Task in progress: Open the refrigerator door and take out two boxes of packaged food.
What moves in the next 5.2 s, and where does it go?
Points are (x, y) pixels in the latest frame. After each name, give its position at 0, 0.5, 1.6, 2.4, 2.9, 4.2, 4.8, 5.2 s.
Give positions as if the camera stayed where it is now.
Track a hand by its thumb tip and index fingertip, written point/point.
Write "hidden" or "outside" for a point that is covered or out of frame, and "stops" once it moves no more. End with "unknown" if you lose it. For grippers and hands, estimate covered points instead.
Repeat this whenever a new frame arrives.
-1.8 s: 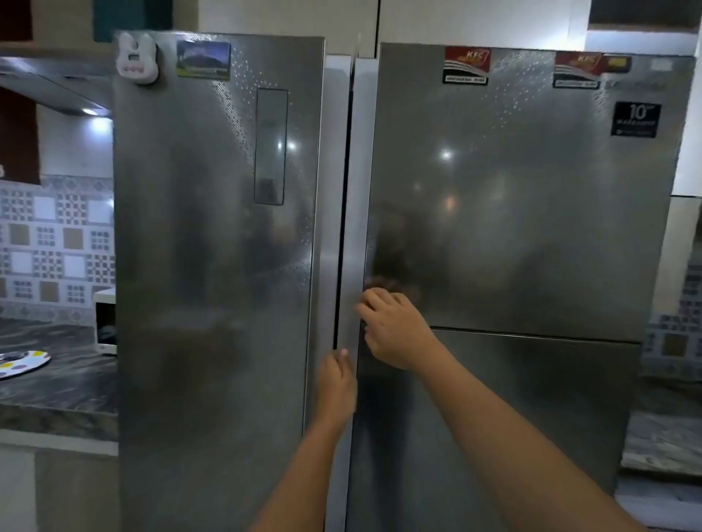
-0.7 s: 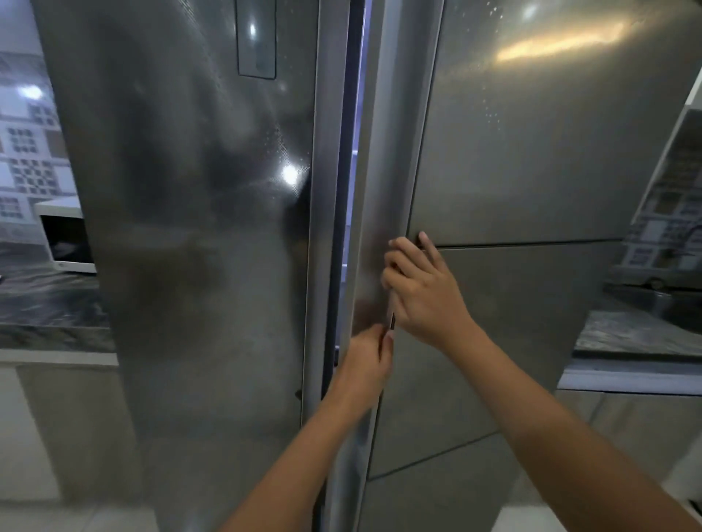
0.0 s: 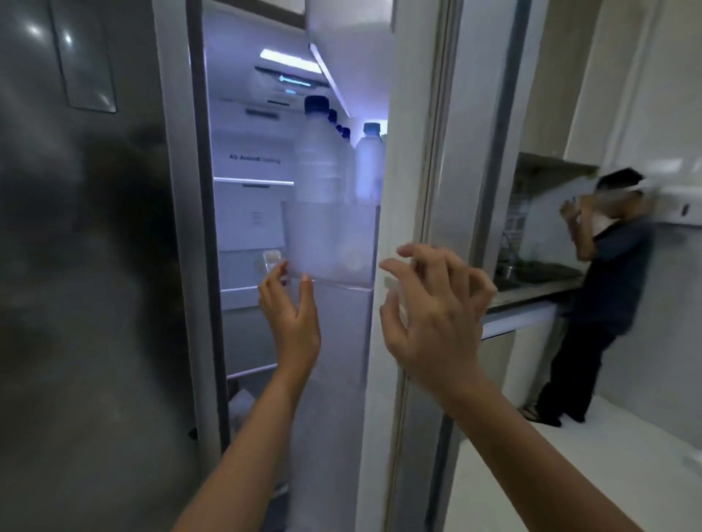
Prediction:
stainless steel refrigerator door with bottle racks: (422, 302) (496, 310) (533, 283) (402, 252) stops
clear plastic sandwich box: (272, 261) (272, 261) (272, 261) (272, 261) (272, 261) (275, 263) (277, 261) (285, 254)
clear plastic sandwich box: hidden (298, 259) (298, 259) (298, 259) (298, 259) (293, 257) (302, 250) (319, 254)
left hand: (304, 275)/(287, 259) (415, 267)/(405, 240) (514, 254)/(511, 221) (446, 262)/(440, 237) (275, 266)/(262, 258) (275, 267)/(264, 263) (279, 265)/(269, 262) (287, 261)/(270, 251)
right hand: (392, 291)/(387, 258) (452, 292)/(464, 240) (555, 255)/(565, 217) (482, 270)/(480, 252) (322, 276)/(319, 263) (296, 264)/(300, 259) (302, 261)/(307, 256) (322, 267)/(327, 251)

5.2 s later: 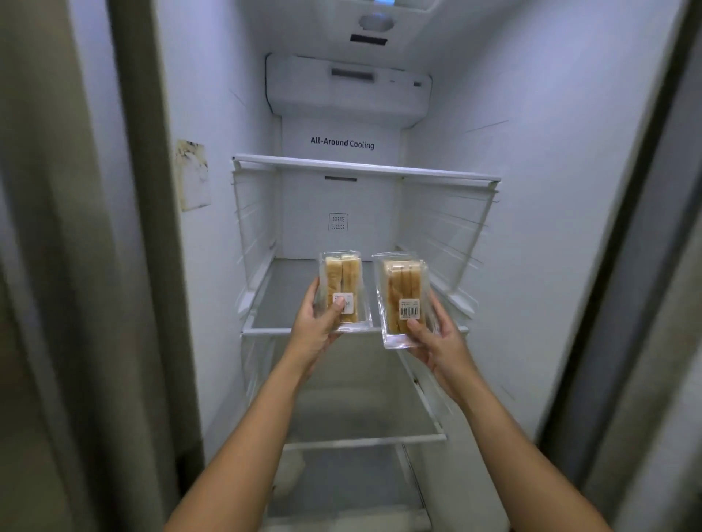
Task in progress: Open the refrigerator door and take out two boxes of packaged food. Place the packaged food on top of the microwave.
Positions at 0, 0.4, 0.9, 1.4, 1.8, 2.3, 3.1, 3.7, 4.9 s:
clear plastic sandwich box: (343, 289) (278, 490) hidden hidden hidden outside outside outside outside
clear plastic sandwich box: (404, 298) (405, 503) hidden hidden hidden outside outside outside outside
left hand: (345, 302)/(323, 278) outside/(225, 450) unknown
right hand: (407, 322)/(422, 288) outside/(429, 455) unknown

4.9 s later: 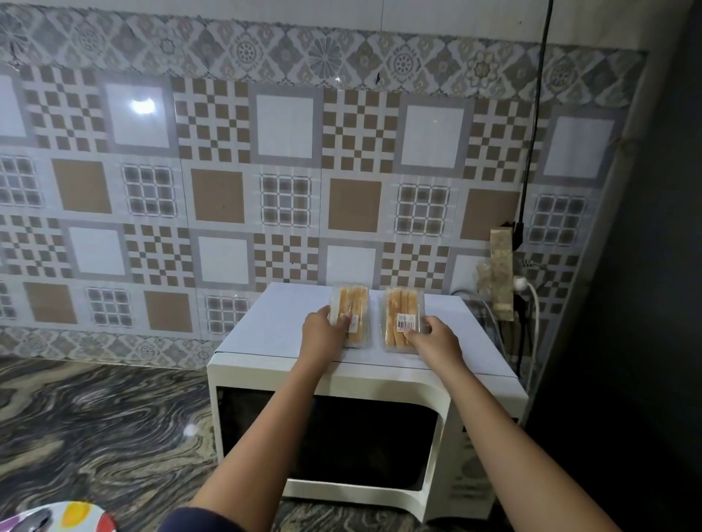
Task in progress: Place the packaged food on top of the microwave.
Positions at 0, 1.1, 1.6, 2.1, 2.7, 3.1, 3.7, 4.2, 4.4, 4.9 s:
left hand: (349, 310)/(331, 309) (415, 467)/(408, 428) unknown
right hand: (402, 327)/(413, 323) outside/(545, 510) unknown

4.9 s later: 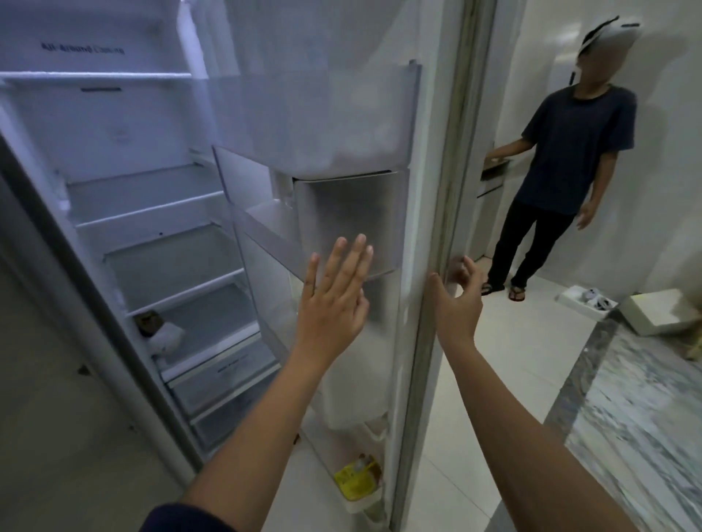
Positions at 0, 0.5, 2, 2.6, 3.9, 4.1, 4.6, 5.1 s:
stainless steel refrigerator door with bottle racks: (346, 236) (262, 257) (203, 157) (202, 155) hidden hidden hidden hidden
left hand: (356, 289)/(363, 245) (242, 251)/(226, 213) (98, 143)/(33, 100) (96, 147)/(35, 102) unknown
right hand: (434, 272)/(459, 256) (313, 271)/(310, 259) (141, 149)/(142, 110) (145, 150)/(137, 110) unknown

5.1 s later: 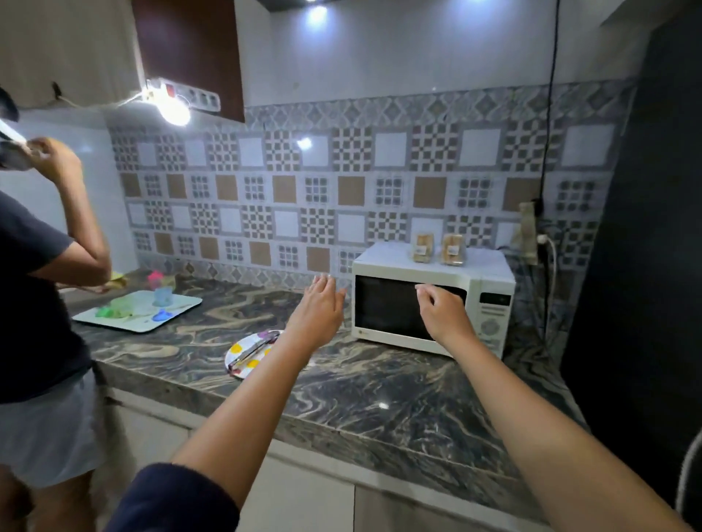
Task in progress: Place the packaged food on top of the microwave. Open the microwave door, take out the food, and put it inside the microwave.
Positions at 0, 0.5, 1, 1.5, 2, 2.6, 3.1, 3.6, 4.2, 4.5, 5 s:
white microwave door with dark window: (408, 308) (408, 308) (408, 308) (400, 305) (398, 307) (397, 314) (379, 325) (339, 332) (322, 322) (322, 322) (315, 320)
left hand: (339, 292)/(331, 282) (452, 287)/(444, 283) (469, 306)/(466, 318) (467, 307)/(464, 319) (465, 308)/(463, 320) (454, 326)/(447, 339) (411, 351)/(411, 360) (320, 366)/(315, 357) (273, 356)/(280, 366) (271, 357)/(282, 371) (289, 401)/(291, 405)
right hand: (424, 291)/(423, 302) (506, 281)/(507, 273) (491, 285)/(491, 276) (488, 283)/(491, 275) (493, 284)/(494, 274) (494, 287)/(493, 273) (413, 299)/(407, 296) (321, 322)/(326, 307) (277, 317)/(283, 300) (278, 321)/(282, 298) (325, 355)/(325, 341)

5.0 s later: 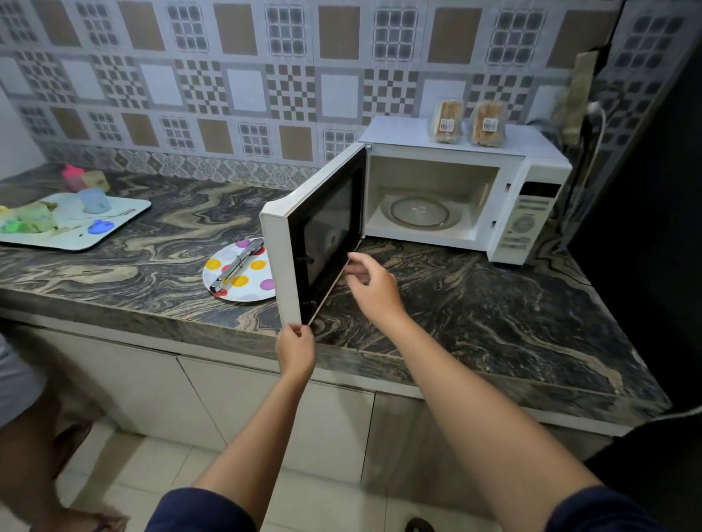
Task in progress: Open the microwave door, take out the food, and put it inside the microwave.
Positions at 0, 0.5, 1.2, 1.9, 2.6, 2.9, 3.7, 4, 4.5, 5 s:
clear plastic sandwich box: (448, 121) (448, 121) (448, 121) (450, 118) (451, 128) (441, 172) (425, 286) stops
clear plastic sandwich box: (489, 123) (489, 123) (489, 123) (482, 121) (498, 137) (496, 177) (485, 295) (487, 296) stops
left hand: (303, 328)/(306, 332) (428, 251)/(430, 256) (448, 111)/(430, 109) (455, 124)/(444, 118) (460, 138)/(434, 128) (446, 186)/(426, 172) (432, 297)/(412, 281) (429, 297)/(409, 281) (409, 321)/(400, 300) (409, 316)/(400, 304)
right hand: (350, 274)/(346, 255) (481, 241)/(477, 233) (504, 123)/(512, 114) (481, 127)/(491, 114) (502, 150)/(514, 137) (497, 194)/(513, 181) (495, 309)/(502, 301) (496, 310)/(507, 305) (427, 314)/(421, 305) (425, 311)/(423, 312)

